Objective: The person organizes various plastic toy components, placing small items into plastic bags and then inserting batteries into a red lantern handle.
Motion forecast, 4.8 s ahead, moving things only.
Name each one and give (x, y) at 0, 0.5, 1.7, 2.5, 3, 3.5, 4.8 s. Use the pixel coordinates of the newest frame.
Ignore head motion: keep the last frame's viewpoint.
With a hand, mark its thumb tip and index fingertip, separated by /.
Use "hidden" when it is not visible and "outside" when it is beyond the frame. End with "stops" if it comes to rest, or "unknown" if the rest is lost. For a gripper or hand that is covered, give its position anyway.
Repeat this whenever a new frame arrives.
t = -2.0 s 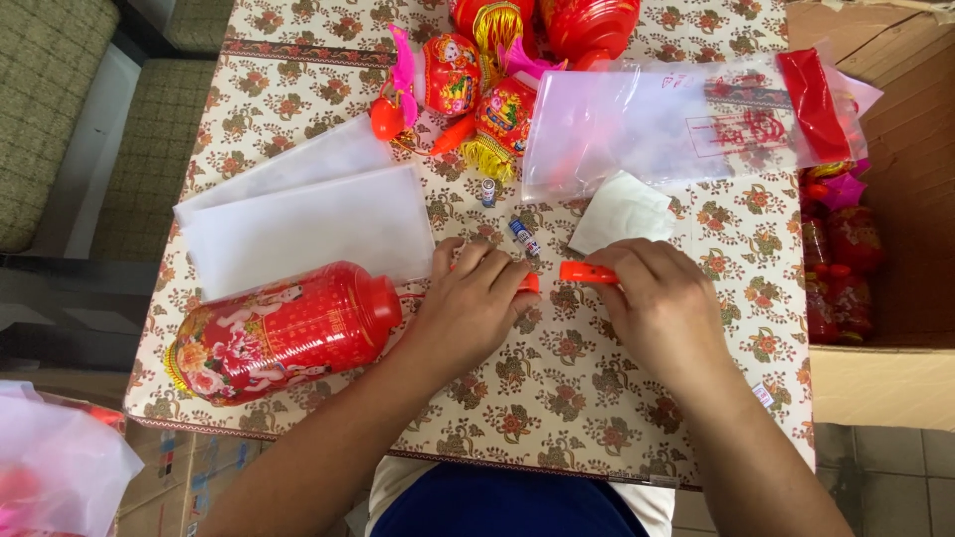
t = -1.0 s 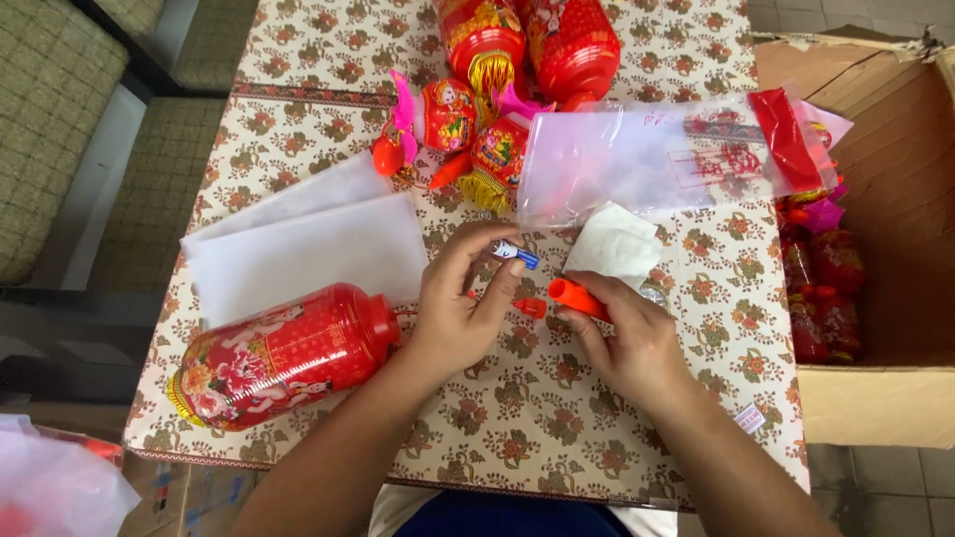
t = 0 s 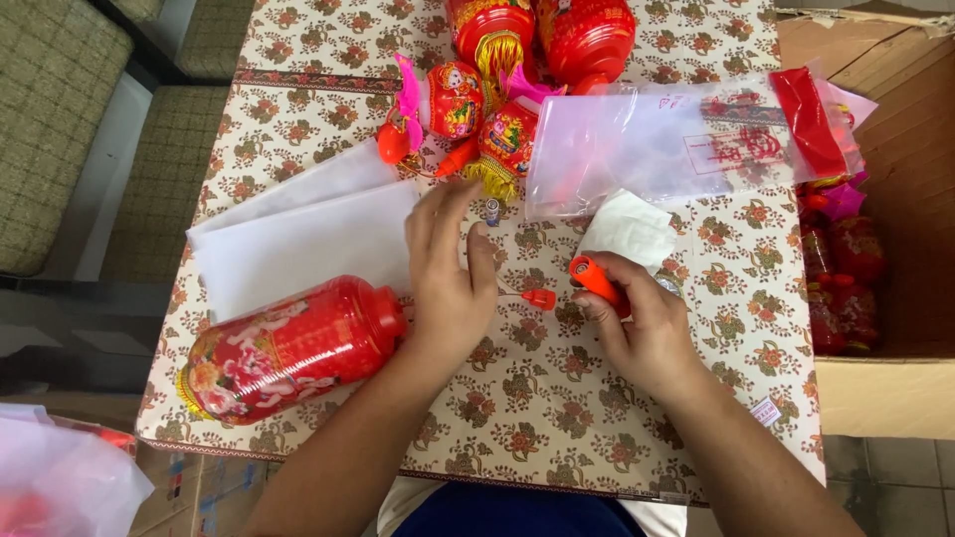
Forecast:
red tube lantern handle: (595, 280) (591, 282) (600, 270) (597, 272) (600, 285) (589, 290) (582, 296)
blue and white battery: (491, 212) hidden (586, 252) (580, 255) (567, 275) hidden hidden
left hand: (483, 230)/(482, 181) (510, 230)/(519, 204) (487, 257)/(454, 183) (535, 272)/(554, 212) (538, 293)/(547, 273) (553, 300)/(550, 276) (553, 303)/(544, 293)
right hand: (579, 294)/(593, 260) (571, 293)/(586, 260) (588, 284)/(592, 251) (588, 287)/(591, 250) (581, 292)/(578, 261) (580, 299)/(575, 273) (582, 304)/(574, 282)

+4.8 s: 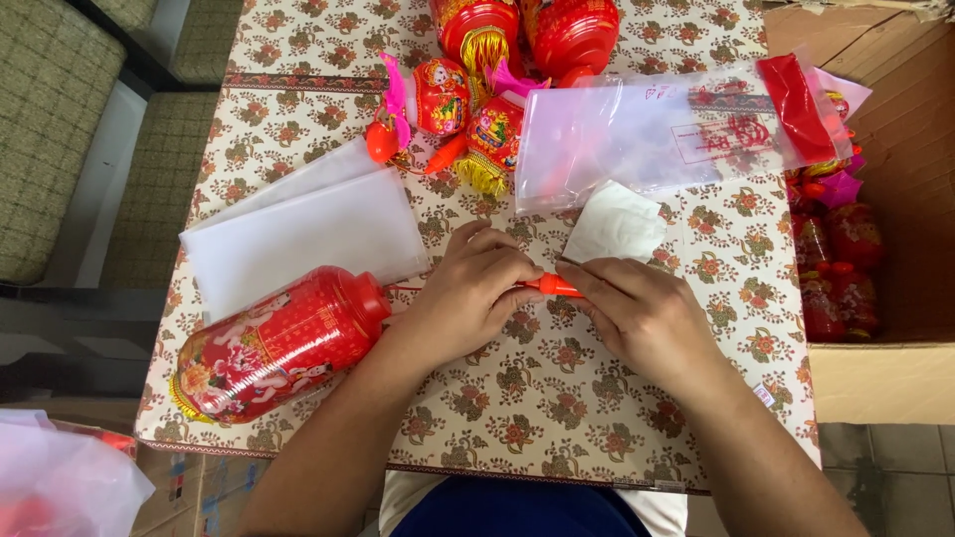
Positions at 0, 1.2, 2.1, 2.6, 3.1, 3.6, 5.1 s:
red tube lantern handle: (571, 286) (596, 288) (589, 282) (586, 281) (590, 281) (591, 284) (588, 288)
left hand: (544, 295)/(534, 285) (541, 295)/(535, 291) (537, 288)/(530, 287) (542, 287)/(551, 260) (547, 290)/(550, 267) (543, 290)/(550, 269) (550, 298)/(550, 277)
right hand: (571, 294)/(562, 272) (582, 297)/(585, 277) (581, 291)/(582, 274) (576, 290)/(577, 265) (578, 289)/(582, 263) (574, 299)/(582, 264) (573, 300)/(578, 274)

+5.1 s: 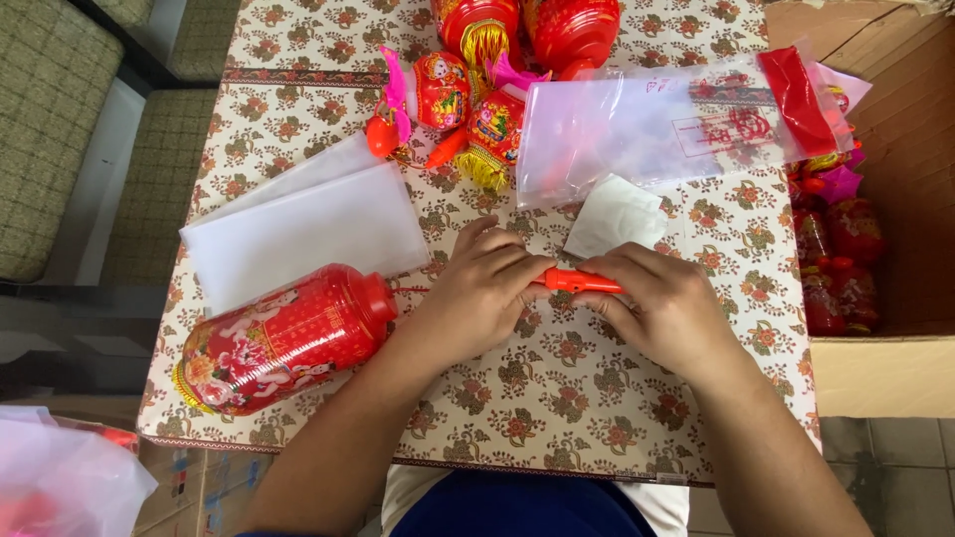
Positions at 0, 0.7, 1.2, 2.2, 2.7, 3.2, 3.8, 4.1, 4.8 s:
red tube lantern handle: (589, 282) (590, 281) (583, 286) (611, 254) (621, 263) (566, 286) (566, 293) (563, 289) (557, 292)
large red printed lantern: (285, 340) (285, 340) (285, 340) (349, 333) (316, 292) (314, 171) (311, 180) stops
small red handle cap: (549, 277) (548, 275) (549, 283) (584, 240) (596, 243) (545, 273) (543, 284) (544, 276) (534, 281)
left hand: (552, 292)/(551, 271) (556, 295)/(556, 265) (550, 297)/(552, 276) (368, 402)/(292, 354) (296, 373)/(225, 256) (215, 165)/(239, 126) (211, 177)/(244, 146) (206, 177)/(241, 146) (204, 175)/(240, 145)
right hand: (575, 293)/(579, 268) (572, 291)/(569, 268) (571, 301)/(569, 275) (619, 275)/(601, 252) (629, 275)/(604, 284) (578, 292)/(561, 307) (568, 299)/(561, 310) (573, 293)/(559, 312) (561, 300)/(542, 290)

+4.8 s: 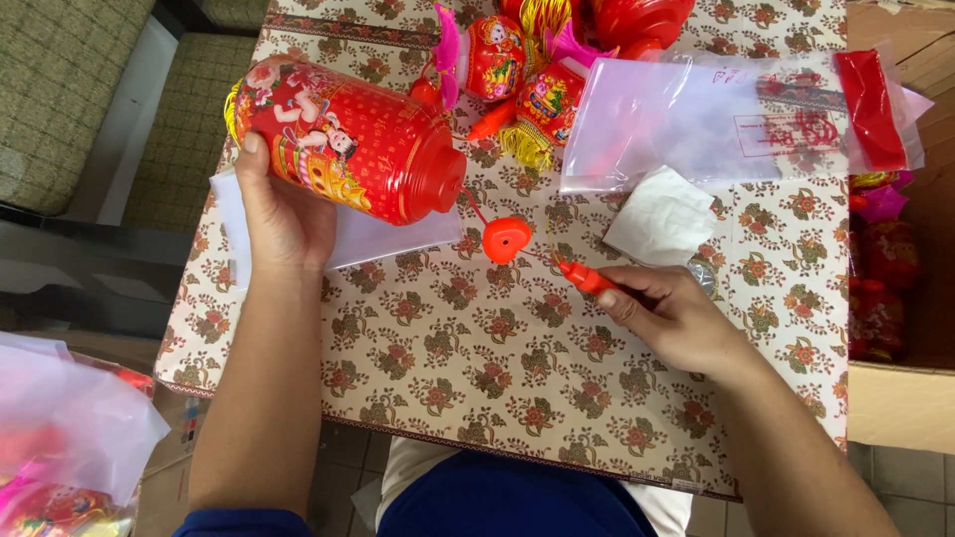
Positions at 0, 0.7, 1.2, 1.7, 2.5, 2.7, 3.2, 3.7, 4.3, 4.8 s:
red tube lantern handle: (595, 283) (599, 284) (612, 288) (618, 295) (610, 286) (611, 280) (623, 275) (626, 283) stops
large red printed lantern: (348, 140) (349, 145) (361, 185) (351, 203) stops
small red handle cap: (571, 270) (574, 275) (587, 275) (602, 291) (592, 278) (585, 274) stops
left hand: (247, 122)/(283, 95) (277, 126)/(255, 104) (322, 173)/(234, 132) (597, 305)/(605, 279) (586, 290)/(592, 270) (578, 281)/(586, 264) (585, 283)/(593, 260) (584, 284)/(590, 265) stops
right hand: (599, 293)/(579, 280) (601, 299)/(583, 286) (617, 297)/(596, 283) (623, 295)/(601, 303) (611, 288)/(603, 280) (601, 292)/(606, 268) (609, 286)/(618, 262) (612, 291)/(607, 273) (607, 291)/(613, 262) (599, 287)/(607, 260)

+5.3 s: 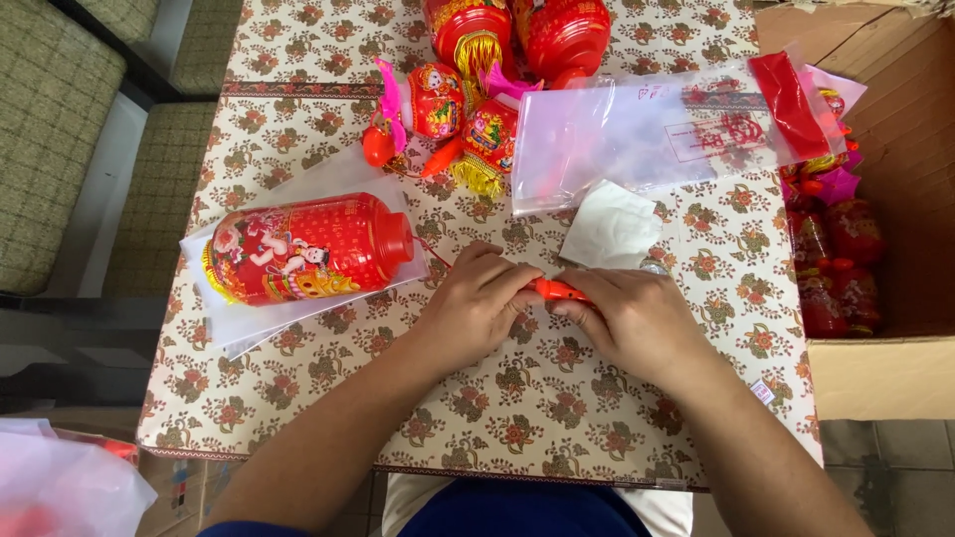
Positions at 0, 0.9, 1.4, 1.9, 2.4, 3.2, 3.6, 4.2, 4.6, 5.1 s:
red tube lantern handle: (569, 291) (565, 291) (576, 278) (584, 301) (616, 265) (555, 276) (552, 287) (567, 268) (538, 389) (530, 442)
blue and white battery: hidden hidden (543, 279) (542, 303) (560, 308) (518, 347) (487, 375) (487, 375) (487, 375) hidden
left hand: (543, 297)/(542, 277) (540, 292)/(541, 280) (533, 288)/(532, 271) (527, 279)/(562, 307) (561, 312)/(575, 307) (547, 335)/(544, 321) (479, 313)/(483, 275) (511, 311)/(540, 293) (520, 296)/(527, 283) (509, 286)/(525, 276)
right hand: (551, 299)/(556, 276) (555, 296)/(560, 278) (573, 290)/(574, 271) (587, 308)/(565, 286) (605, 277)/(633, 211) (557, 288)/(566, 279) (555, 297)/(546, 282) (563, 280)/(573, 256) (540, 396)/(519, 386) (533, 456)/(512, 445)

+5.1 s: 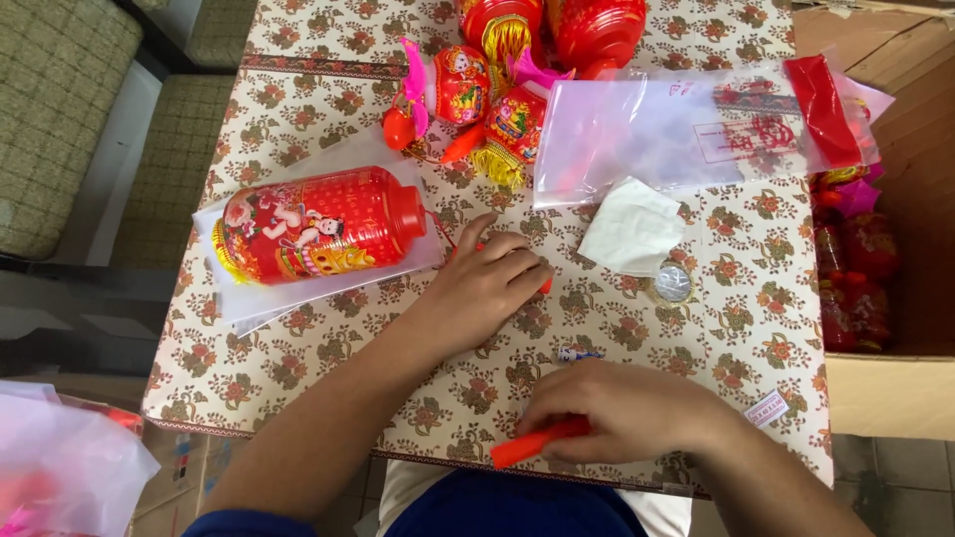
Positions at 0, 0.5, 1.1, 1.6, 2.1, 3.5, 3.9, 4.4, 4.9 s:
red tube lantern handle: (540, 440) (556, 407) (573, 384) (583, 308) (579, 278) (584, 274) (585, 276) (576, 275) (586, 258)
small red handle cap: (545, 285) (541, 280) (542, 279) (538, 280) (531, 270) (532, 266) (537, 267) (535, 269) (526, 254)
blue and white battery: hidden hidden (562, 448) (581, 356) (581, 356) (581, 356) (581, 356) (581, 356) hidden
left hand: (524, 280)/(543, 271) (524, 290)/(544, 270) (541, 293)/(540, 271) (541, 294)/(543, 270) (536, 285)/(538, 262) (537, 278)/(542, 254) (539, 278)/(545, 257) (535, 276)/(541, 257) (531, 271)/(528, 242)
right hand: (542, 455)/(521, 442) (556, 424)/(536, 410) (589, 429)/(546, 389) (581, 332)/(575, 308) (566, 294)/(579, 264) (573, 281)/(582, 263) (576, 273)/(577, 270) (570, 277)/(580, 258) (542, 428)/(551, 416)

